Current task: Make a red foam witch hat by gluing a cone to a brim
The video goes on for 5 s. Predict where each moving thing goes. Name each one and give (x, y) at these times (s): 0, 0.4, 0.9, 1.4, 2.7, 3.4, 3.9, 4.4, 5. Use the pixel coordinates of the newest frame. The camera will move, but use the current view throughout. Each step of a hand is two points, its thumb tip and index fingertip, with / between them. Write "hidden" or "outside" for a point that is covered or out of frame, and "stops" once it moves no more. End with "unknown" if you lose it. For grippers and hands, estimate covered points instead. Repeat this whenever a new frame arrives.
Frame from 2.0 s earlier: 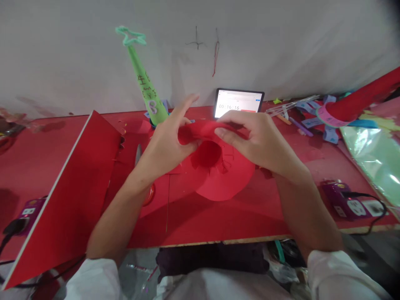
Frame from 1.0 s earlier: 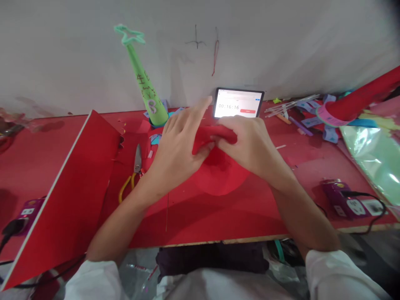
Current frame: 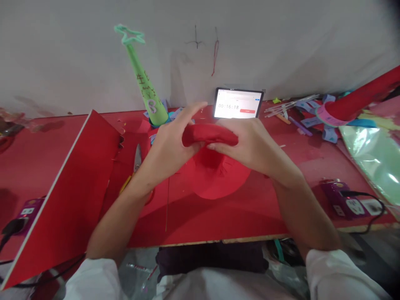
red foam witch hat: (211, 158) (213, 148) (212, 132) (208, 134) (204, 136) (203, 135) (208, 141) (208, 141) (208, 145)
left hand: (209, 139)/(209, 107) (211, 137)/(196, 86) (202, 126)/(180, 81) (199, 120)/(185, 86) (200, 125)/(190, 100) (192, 123)/(196, 102) (198, 128)/(203, 109) (202, 132)/(203, 104) (201, 132)/(205, 94)
right hand: (210, 142)/(212, 143) (215, 123)/(215, 126) (222, 114)/(219, 112) (221, 116)/(216, 111) (213, 124)/(217, 119) (212, 129)/(216, 114) (213, 129)/(223, 123) (216, 125)/(221, 128) (214, 130)/(214, 132)

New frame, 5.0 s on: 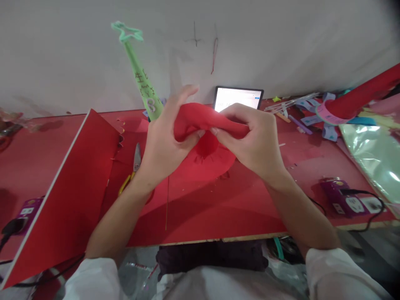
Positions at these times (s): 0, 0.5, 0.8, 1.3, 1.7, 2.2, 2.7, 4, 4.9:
red foam witch hat: (207, 143) (206, 145) (206, 145) (208, 146) (208, 145) (206, 145) (206, 144) (206, 144) (204, 157)
left hand: (200, 130)/(204, 92) (195, 130)/(207, 93) (195, 133)/(207, 94) (198, 137)/(211, 94) (194, 137)/(205, 92) (194, 134)/(206, 91) (198, 130)/(204, 94) (199, 130)/(205, 97) (187, 160)/(180, 139)

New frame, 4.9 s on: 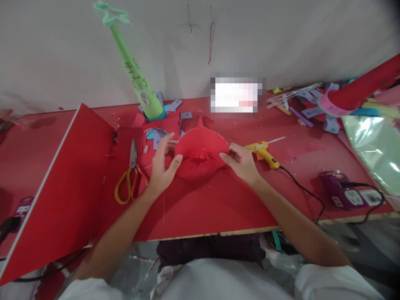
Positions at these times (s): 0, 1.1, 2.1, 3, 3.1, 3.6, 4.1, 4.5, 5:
red foam witch hat: (201, 152) (205, 151) (202, 149) (203, 151) (202, 152) (202, 151) (200, 150) (221, 180) (221, 162)
left hand: (183, 156)/(175, 134) (197, 164)/(178, 140) (193, 163)/(175, 142) (195, 163)/(179, 144) (194, 163)/(180, 144) (194, 163)/(181, 144) (188, 164)/(179, 158) (191, 175)/(193, 176) (192, 164)/(190, 154)

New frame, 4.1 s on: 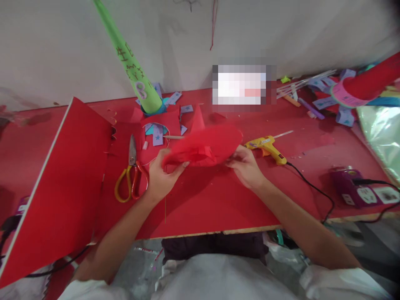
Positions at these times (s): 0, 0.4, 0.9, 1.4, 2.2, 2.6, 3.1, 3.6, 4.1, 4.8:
red foam witch hat: (201, 146) (224, 178) (224, 159) (216, 160) (203, 161) (197, 163) (201, 163) (202, 166) (205, 170) (206, 166)
left hand: (189, 162)/(179, 155) (192, 174)/(195, 174) (192, 161)/(190, 150) (193, 159)/(188, 145) (210, 175)/(198, 148) (205, 171)/(197, 151) (203, 173)/(196, 151) (205, 176)/(201, 155) (201, 186)/(200, 158) (197, 190)/(196, 159)
right hand: (221, 160)/(221, 154) (241, 152)/(218, 143) (220, 169)/(215, 149) (210, 169)/(210, 150) (205, 170)/(197, 153) (216, 162)/(208, 152) (217, 161)/(216, 153) (217, 166)/(213, 158) (201, 188)/(196, 157) (201, 189)/(198, 161)

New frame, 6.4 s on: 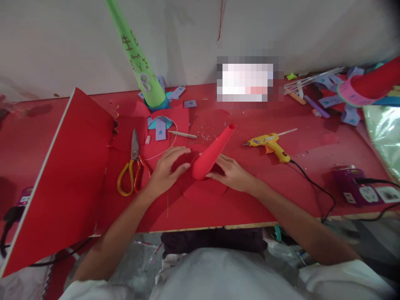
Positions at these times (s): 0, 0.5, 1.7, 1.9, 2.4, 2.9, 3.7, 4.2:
red foam witch hat: (206, 164) (207, 164) (206, 164) (206, 164) (208, 163) (209, 161) (209, 173) (211, 163)
left hand: (191, 163)/(191, 153) (172, 148)/(168, 165) (182, 153)/(181, 151) (180, 152)/(183, 151) (182, 154)/(181, 148) (175, 152)/(170, 168) (167, 148)/(177, 159) (169, 181)/(191, 154)
right hand: (205, 175)/(199, 158) (205, 175)/(199, 158) (205, 175)/(199, 158) (205, 175)/(200, 158) (206, 174)/(201, 159) (206, 173)/(202, 159) (217, 167)/(203, 154) (218, 156)/(207, 146)

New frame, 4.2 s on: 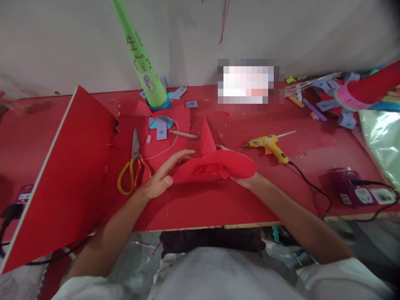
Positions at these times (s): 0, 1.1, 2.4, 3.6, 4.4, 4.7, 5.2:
red foam witch hat: (211, 163) (202, 156) (202, 146) (210, 144) (216, 149) (208, 146) (205, 145)
yellow hot glue gun: (269, 144) (269, 144) (268, 145) (277, 113) (274, 123) (263, 130) (258, 147)
left hand: (170, 180)/(192, 153) (190, 168)/(181, 155) (179, 155)/(178, 152) (192, 138)/(187, 136) (205, 158)/(210, 160) (194, 146)/(193, 146) (194, 143)/(192, 144)
right hand: (218, 156)/(208, 146) (214, 161)/(212, 157) (265, 155)/(276, 150) (250, 133)/(265, 125) (252, 135)/(266, 134) (243, 142)/(258, 140) (240, 152)/(255, 154)

